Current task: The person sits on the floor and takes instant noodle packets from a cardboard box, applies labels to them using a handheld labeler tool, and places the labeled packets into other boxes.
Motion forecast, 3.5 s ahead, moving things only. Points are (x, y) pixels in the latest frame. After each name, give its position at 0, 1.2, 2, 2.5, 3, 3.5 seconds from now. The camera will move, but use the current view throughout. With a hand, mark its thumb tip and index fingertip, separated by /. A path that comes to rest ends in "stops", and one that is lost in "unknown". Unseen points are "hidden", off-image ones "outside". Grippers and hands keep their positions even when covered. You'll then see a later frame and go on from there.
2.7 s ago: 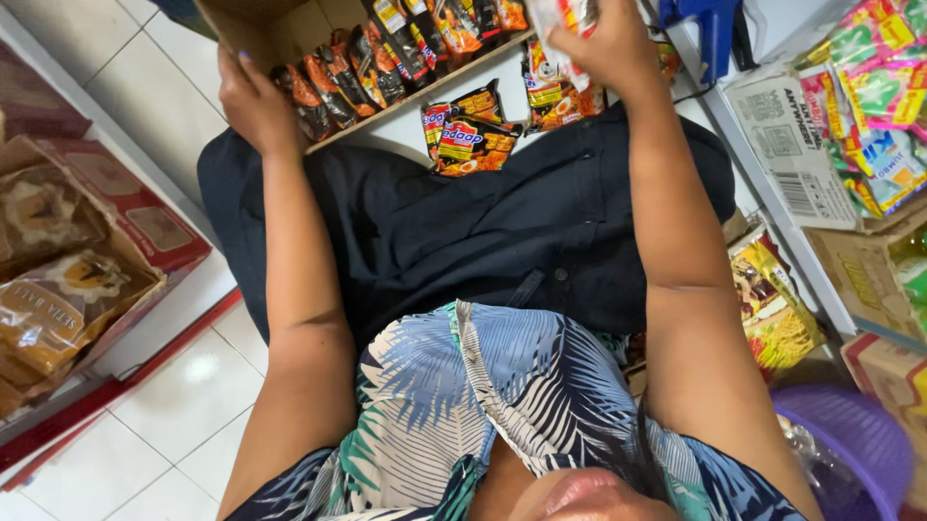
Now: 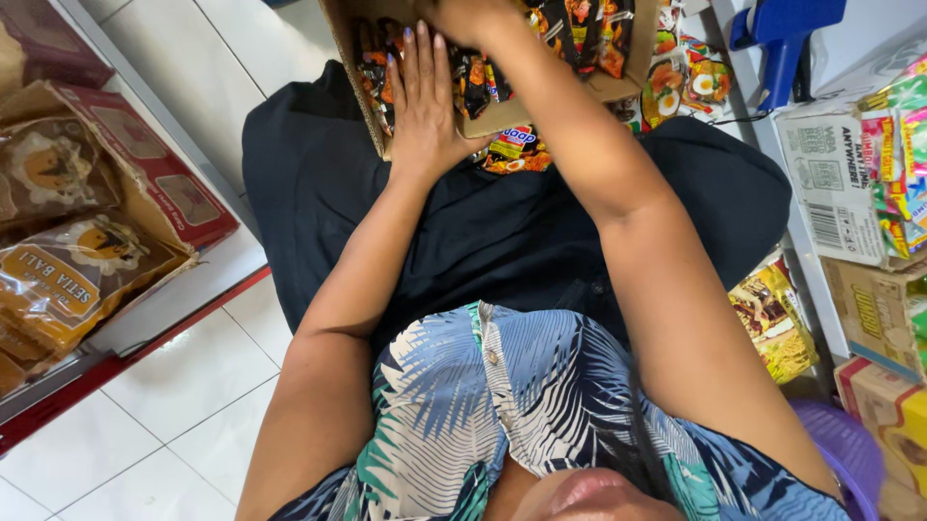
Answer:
open cardboard box of noodle packets: (490, 51) (489, 58) (461, 66) (456, 67) (445, 50) (435, 35)
stack of black and orange Sedaap noodle packets: (516, 149) (516, 149) (508, 149) (511, 150) (512, 157) (544, 164)
left hand: (491, 138)/(430, 37) (489, 130)/(426, 38) (480, 119)/(421, 46) (484, 119)/(420, 48) (484, 115)/(422, 38) (455, 113)/(412, 44)
right hand: (422, 9)/(437, 8) (471, 35)/(475, 37) (514, 172)/(516, 100) (517, 181)/(525, 114) (525, 184)/(520, 123) (533, 201)/(549, 114)

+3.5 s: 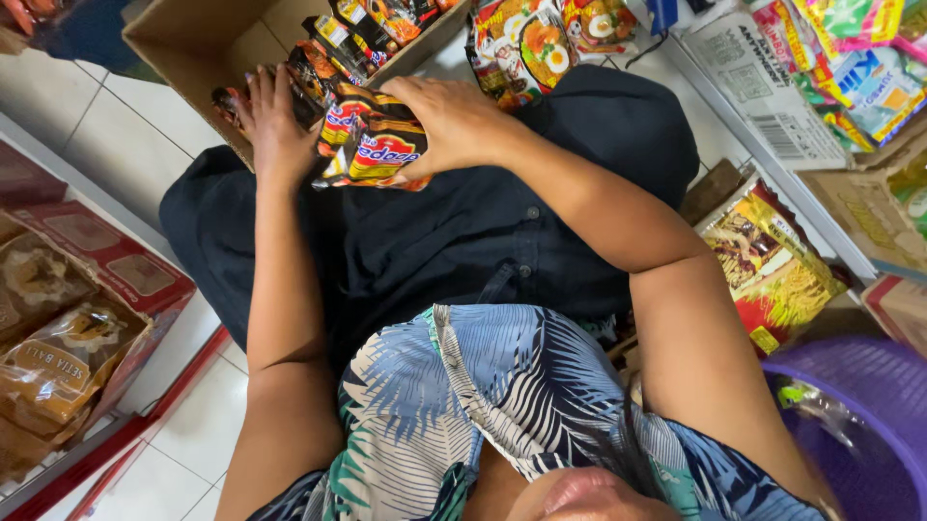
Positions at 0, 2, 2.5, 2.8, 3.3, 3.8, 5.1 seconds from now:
open cardboard box of noodle packets: (297, 46) (306, 55) (306, 55) (306, 55) (321, 59) (300, 48) (288, 53)
left hand: (336, 115)/(273, 60) (381, 126)/(371, 108) (382, 131)/(376, 111) (386, 132)/(379, 108) (390, 148)/(390, 124) (388, 140)/(391, 123) (399, 144)/(386, 99)
right hand: (404, 180)/(389, 92) outside unknown

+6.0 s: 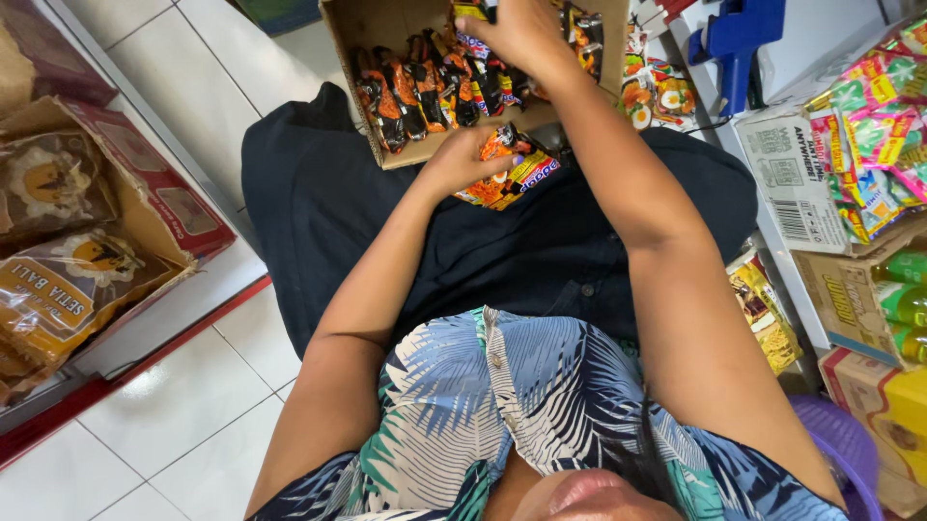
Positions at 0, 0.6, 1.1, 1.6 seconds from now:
black and orange Sedaap noodle packet: (474, 26) (469, 33) (475, 39) (483, 45)
right hand: (466, 31)/outside (485, 24)/(488, 18) unknown

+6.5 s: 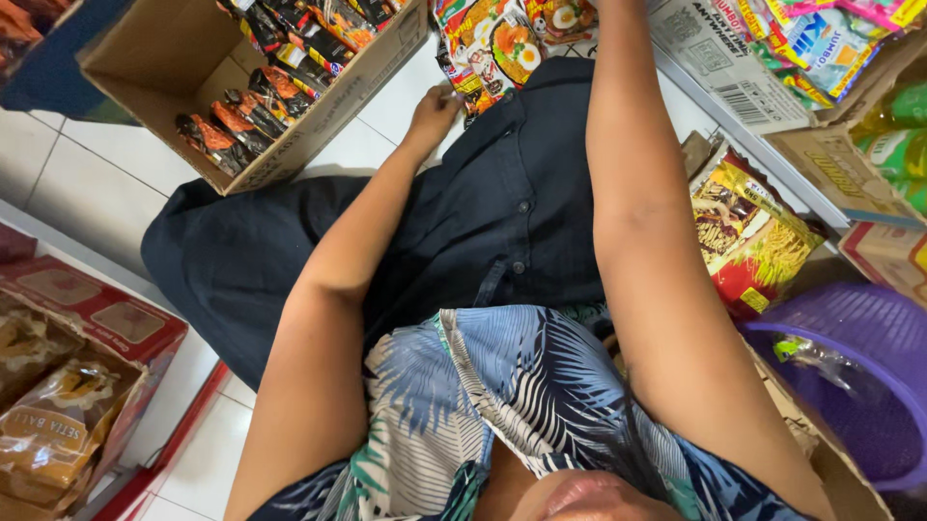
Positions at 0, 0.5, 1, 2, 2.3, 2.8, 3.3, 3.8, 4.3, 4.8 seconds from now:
blue handheld price labeler: hidden hidden outside (403, 67) (402, 64) (380, 91) (379, 101) (473, 43) (476, 46) (398, 79)
black and orange Sedaap noodle packet: (472, 90) (475, 86) (425, 78) (261, 94) (260, 96) (250, 111) (269, 112) (366, 68) (384, 61) (268, 96)
left hand: (462, 96)/(454, 84) (480, 76)/(453, 77) (403, 93)/(382, 63) (226, 129)/(247, 96) (245, 139)/(252, 103) (231, 140)/(247, 107) (240, 133)/(256, 102) (327, 72)/(300, 58) (334, 70)/(358, 62) (217, 112)/(233, 82)

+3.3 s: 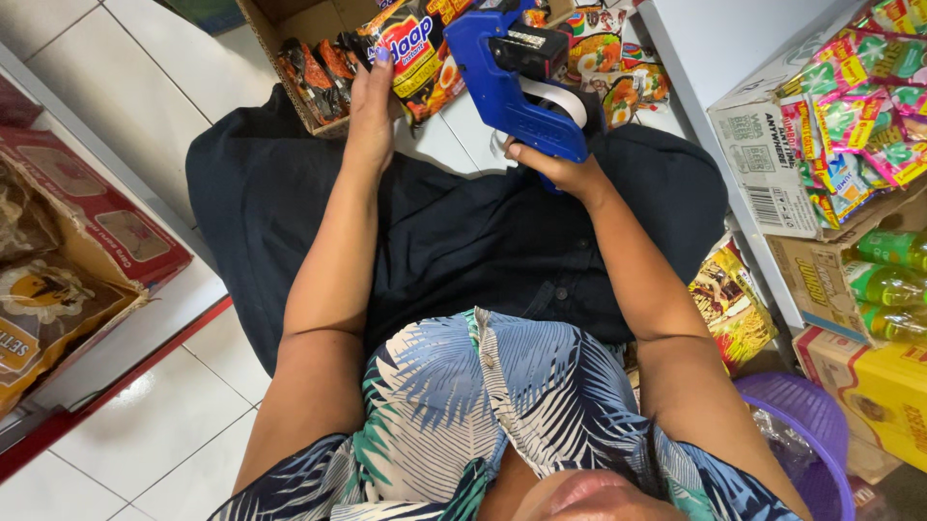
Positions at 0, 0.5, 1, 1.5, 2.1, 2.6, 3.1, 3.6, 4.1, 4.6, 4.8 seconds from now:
blue handheld price labeler: (519, 84) (641, 67) (645, 70) (542, 72) (506, 92) (492, 112) (635, 48) (634, 62) (731, 74) (747, 85) (719, 76)
black and orange Sedaap noodle packet: (417, 52) (499, 53) (514, 55) (423, 40) (404, 64) (360, 53) (295, 40) (392, 30) (428, 7) (435, 11) (433, 2)
left hand: (379, 59)/(397, 39) (461, 41)/(431, 18) (460, 42)/(475, 45) (362, 32)/(378, 12) (400, 55)/(398, 27) (343, 55)/(342, 23) (295, 21)/outside (364, 39)/outside (384, 16)/(398, 9) (388, 21)/(399, 15) (398, 26)/(406, 15)
right hand: (514, 151)/(510, 143) (585, 103)/(588, 80) (592, 98)/(593, 78) (517, 136)/(519, 132) (495, 152)/(493, 138) (482, 160)/(480, 140) (561, 107)/(566, 83) (569, 102)/(575, 70) (650, 78)/(666, 51) (674, 70)/(693, 45) (659, 70)/(677, 45)

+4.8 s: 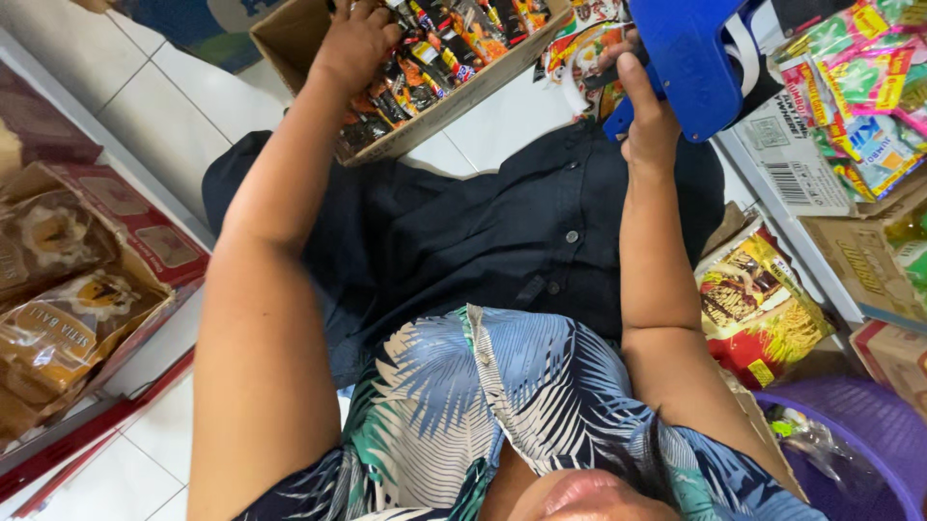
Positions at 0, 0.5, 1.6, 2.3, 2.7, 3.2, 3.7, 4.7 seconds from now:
blue handheld price labeler: (688, 58) (730, 62) (779, 79) (687, 53) (597, 46) (597, 51) (481, 97) (560, 66)
black and orange Sedaap noodle packet: (397, 23) (374, 3) (374, 3) hidden hidden hidden hidden hidden
black and orange Sedaap noodle packet: hidden hidden hidden (512, 112) (482, 76) (486, 109) (399, 73) (289, 68)
left hand: (386, 48)/(393, 36) (475, 80)/(474, 29) (536, 80)/(529, 80) (463, 94)/(465, 101) (404, 88)/(422, 65) (464, 121)/(466, 101) (394, 90)/(395, 70) (261, 98)/(272, 80)
right hand: (625, 60)/(640, 33) (663, 47)/(676, 22) (712, 48)/(723, 31) (626, 60)/(638, 36) (544, 89)/(561, 54) (544, 98)/(561, 61) (484, 154)/(488, 114) (538, 116)/(545, 92)

